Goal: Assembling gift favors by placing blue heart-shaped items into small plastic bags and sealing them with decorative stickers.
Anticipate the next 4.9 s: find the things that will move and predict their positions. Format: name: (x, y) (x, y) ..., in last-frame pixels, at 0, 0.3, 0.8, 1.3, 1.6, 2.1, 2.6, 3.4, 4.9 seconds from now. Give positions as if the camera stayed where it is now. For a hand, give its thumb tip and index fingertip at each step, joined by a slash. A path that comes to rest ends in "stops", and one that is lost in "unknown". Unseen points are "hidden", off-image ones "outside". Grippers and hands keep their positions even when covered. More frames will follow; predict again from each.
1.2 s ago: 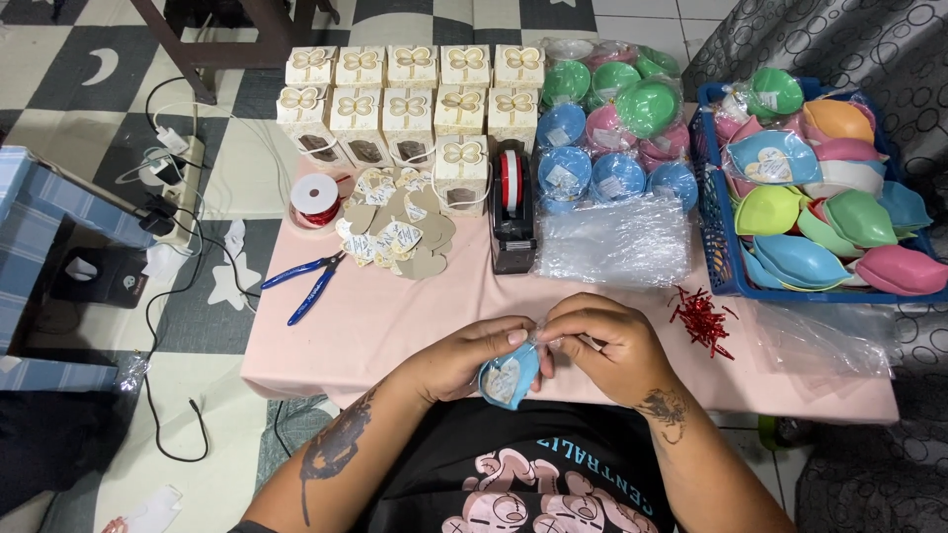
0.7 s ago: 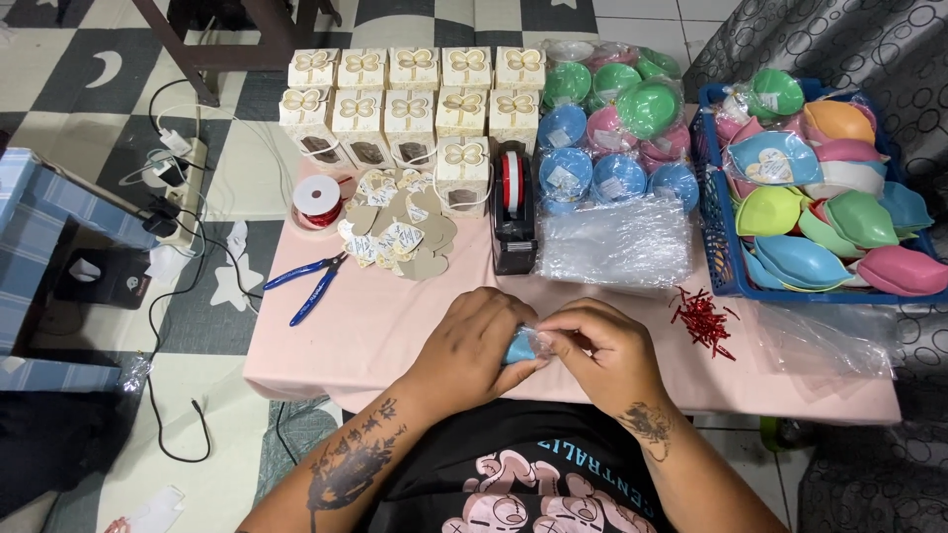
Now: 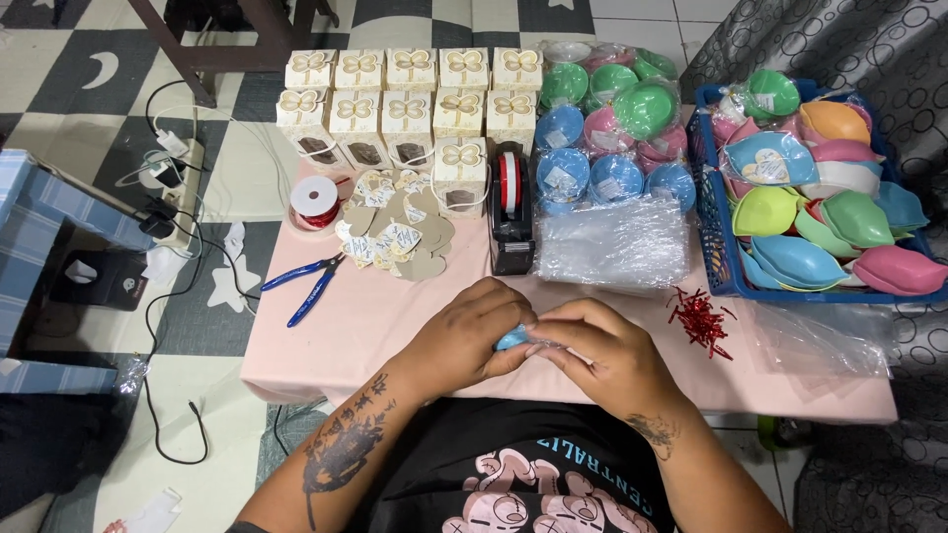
blue leaf-shaped dish in clear bag with heart tag: (514, 339) (524, 314) (531, 302) (524, 293) (521, 317) (514, 327) (517, 330) (532, 323) (522, 336)
left hand: (538, 347)/(532, 328) (546, 336)/(541, 304) (557, 327)/(550, 303) (552, 318)/(548, 303) (541, 331)/(546, 307) (538, 359)/(549, 328) (534, 370)/(547, 304) (543, 347)/(543, 292) (550, 336)/(541, 329)
right hand: (539, 342)/(525, 323) (551, 320)/(544, 315) (565, 313)/(558, 306) (562, 311)/(562, 307) (562, 318)/(547, 312) (542, 346)/(534, 324) (549, 342)/(547, 340) (573, 318)/(565, 317) (550, 338)/(554, 331)

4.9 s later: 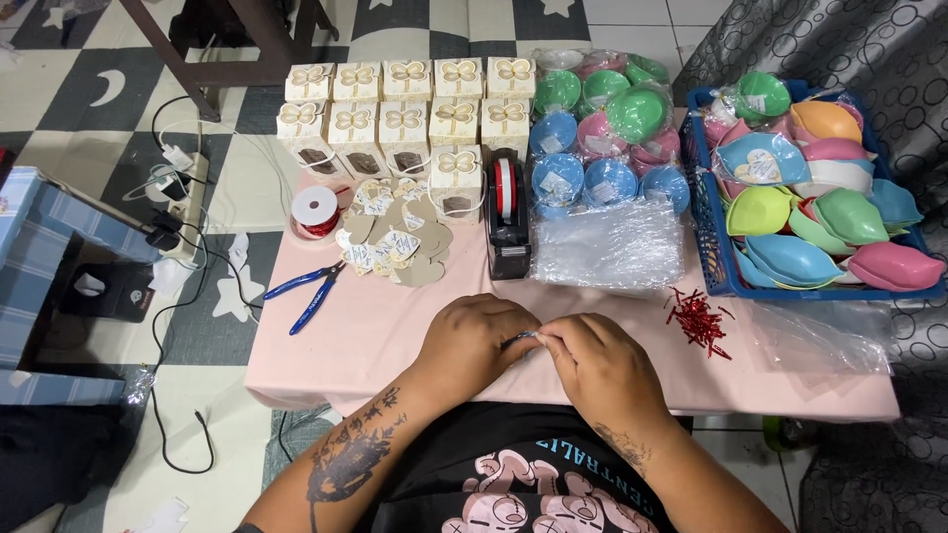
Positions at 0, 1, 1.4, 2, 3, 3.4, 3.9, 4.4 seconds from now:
blue leaf-shaped dish in clear bag with heart tag: (518, 339) (490, 383) (496, 365) hidden (495, 364) (494, 364) (519, 361) (531, 370)
left hand: (546, 339)/(537, 332) (532, 357)/(539, 354) (543, 342)/(549, 341) (568, 327)/(559, 318) (515, 325)/(515, 326) (517, 329)/(514, 329) (535, 321)/(537, 321) (556, 330)/(558, 328)
right hand: (546, 341)/(550, 334) (541, 360)/(533, 347) (551, 343)/(552, 335) (579, 315)/(577, 333) (688, 322)/(685, 312) (683, 319)/(678, 314) (662, 314)/(661, 307) (658, 304)/(654, 295)

